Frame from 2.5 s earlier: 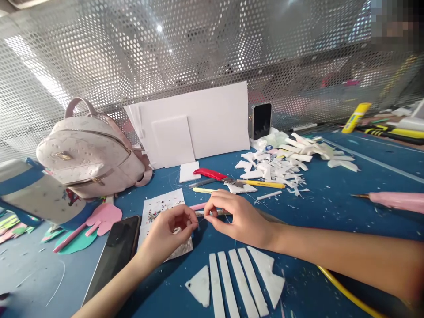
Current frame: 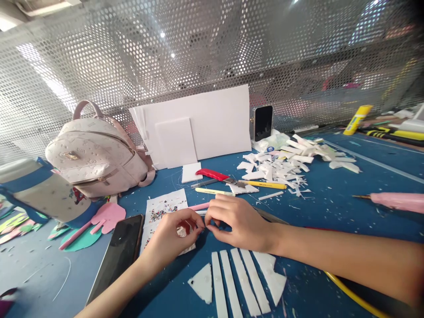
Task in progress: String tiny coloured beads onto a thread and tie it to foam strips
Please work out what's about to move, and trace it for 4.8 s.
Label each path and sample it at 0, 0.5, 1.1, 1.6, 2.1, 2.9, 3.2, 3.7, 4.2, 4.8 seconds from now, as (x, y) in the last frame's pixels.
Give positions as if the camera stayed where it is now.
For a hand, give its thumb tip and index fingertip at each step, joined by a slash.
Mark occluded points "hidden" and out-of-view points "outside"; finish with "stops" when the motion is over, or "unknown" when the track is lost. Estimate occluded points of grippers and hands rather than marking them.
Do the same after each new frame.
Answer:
thin clear beading thread: (205, 227) (206, 228) (221, 233) (225, 229) (220, 226) (223, 229) (204, 236) (211, 233) (217, 231) (217, 232)
left hand: (199, 230)/(204, 230) (203, 228)/(202, 226) (219, 252)/(219, 258) (221, 254)/(222, 259) (223, 254)/(225, 262) (212, 246)/(218, 254) (193, 227)/(194, 232) (189, 215)/(195, 215) (173, 207)/(177, 209) (172, 218)/(179, 217)
right hand: (213, 224)/(213, 228) (209, 227)/(209, 228) (218, 200)/(215, 201) (251, 120)/(270, 105) (253, 126)/(272, 118) (236, 110)/(236, 100) (191, 205)/(185, 208) (200, 219)/(203, 220) (210, 210)/(211, 213) (210, 214)/(210, 218)

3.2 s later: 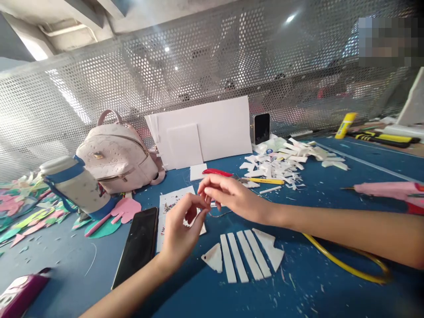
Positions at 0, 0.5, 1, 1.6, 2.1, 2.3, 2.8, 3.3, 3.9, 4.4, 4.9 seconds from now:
thin clear beading thread: (216, 214) (221, 214) (226, 214) (225, 215) (226, 216) (225, 215) (217, 210) (218, 209) (217, 211) stops
left hand: (206, 209)/(208, 212) (202, 201)/(207, 201) (185, 199)/(189, 201) (184, 208)/(190, 208) (186, 203)/(191, 196) (200, 204)/(201, 200) (213, 216)/(210, 206) stops
right hand: (205, 188)/(200, 192) (212, 201)/(214, 203) (219, 197)/(219, 200) (219, 201)/(219, 205) (219, 199)/(219, 202) (220, 200)/(219, 202) (222, 208)/(222, 209) (224, 208)/(225, 209) (224, 209)/(224, 211) stops

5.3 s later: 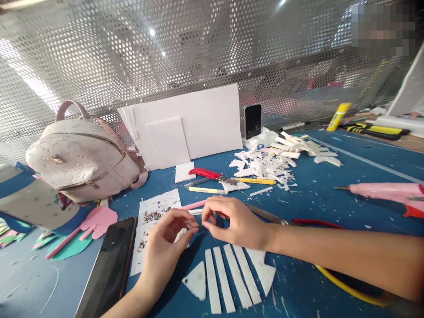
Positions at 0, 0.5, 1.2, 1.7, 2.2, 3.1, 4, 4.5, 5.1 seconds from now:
thin clear beading thread: (201, 225) (201, 224) (201, 231) (203, 236) (209, 236) (199, 229) (194, 223) stops
left hand: (196, 227)/(193, 221) (195, 227)/(192, 220) (198, 228)/(191, 215) (200, 232)/(189, 214) (206, 243)/(200, 230) (193, 227)/(190, 213) (157, 207)/(164, 199) (157, 206)/(164, 198) (159, 205)/(162, 192)
right hand: (208, 224)/(208, 226) (208, 224)/(208, 225) (207, 230)/(205, 233) (207, 235)/(205, 236) (209, 219)/(206, 220) (202, 227)/(203, 228) (204, 216)/(205, 221) stops

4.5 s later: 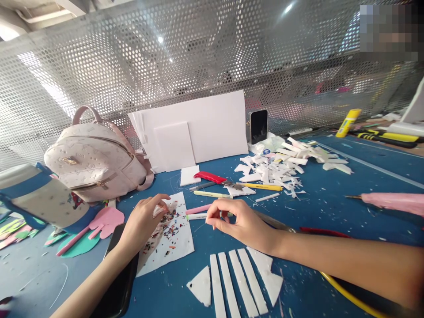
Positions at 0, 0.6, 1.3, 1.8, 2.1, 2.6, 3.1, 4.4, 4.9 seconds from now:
thin clear beading thread: (200, 226) (200, 226) (204, 232) (203, 232) (203, 231) (205, 231) (205, 238) (213, 237) (204, 228)
left hand: (163, 209)/(169, 201) (165, 207)/(168, 195) (196, 228)/(190, 213) (195, 227)/(189, 214) (195, 228)/(189, 214) (195, 234)/(194, 220) (200, 236)/(196, 221) (204, 259)/(218, 259) (186, 226)/(193, 224)
right hand: (211, 220)/(212, 225) (210, 221)/(211, 226) (213, 228)/(216, 231) (214, 228)/(218, 231) (214, 227)/(218, 231) (214, 227)/(218, 229) (211, 237)/(209, 236) (214, 221)/(208, 224) (207, 230)/(209, 232)

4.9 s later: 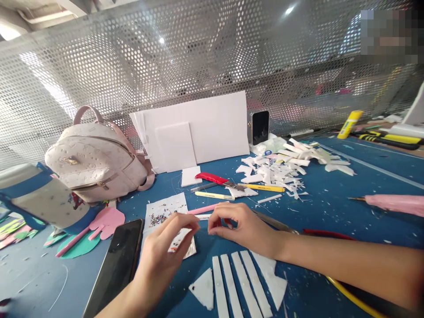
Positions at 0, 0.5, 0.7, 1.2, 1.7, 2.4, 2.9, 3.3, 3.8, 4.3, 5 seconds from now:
thin clear beading thread: (207, 230) (219, 224) (219, 224) (219, 224) (219, 224) (219, 225) (219, 225) (219, 225) (218, 224) (215, 224) (206, 234)
left hand: (188, 227)/(195, 225) (158, 215)/(161, 220) (161, 217)/(165, 220) (163, 215)/(167, 220) (163, 216)/(166, 221) (163, 215)/(166, 222) (163, 215)/(166, 221) (163, 215)/(166, 219) (170, 211)/(166, 216) (185, 222)/(182, 218) (200, 240)/(195, 228)
right hand: (210, 231)/(212, 233) (214, 212)/(215, 216) (214, 212)/(215, 217) (214, 212)/(216, 218) (214, 213)/(215, 218) (214, 213)/(215, 219) (213, 213)/(214, 218) (213, 213)/(215, 218) (214, 213)/(215, 219) (213, 218)/(215, 222) (215, 228)/(215, 233)

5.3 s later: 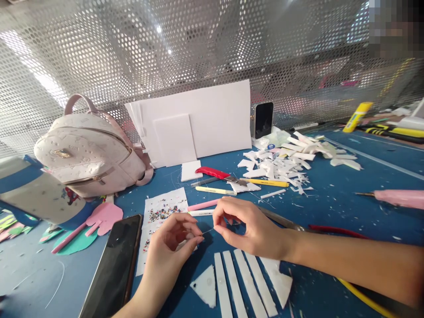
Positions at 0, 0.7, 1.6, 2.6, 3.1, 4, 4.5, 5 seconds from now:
thin clear beading thread: (208, 231) (208, 232) (213, 245) (211, 242) (209, 227) stops
left hand: (201, 235)/(195, 224) (201, 235)/(195, 225) (208, 249)/(211, 256) (199, 243)/(212, 250) (167, 210)/(169, 213) (167, 209)/(169, 214) (167, 209)/(166, 212) (167, 209)/(164, 212)
right hand: (219, 226)/(219, 230) (219, 229)/(219, 231) (217, 240)/(217, 241) (213, 242)/(212, 243) (213, 224)/(215, 229) stops

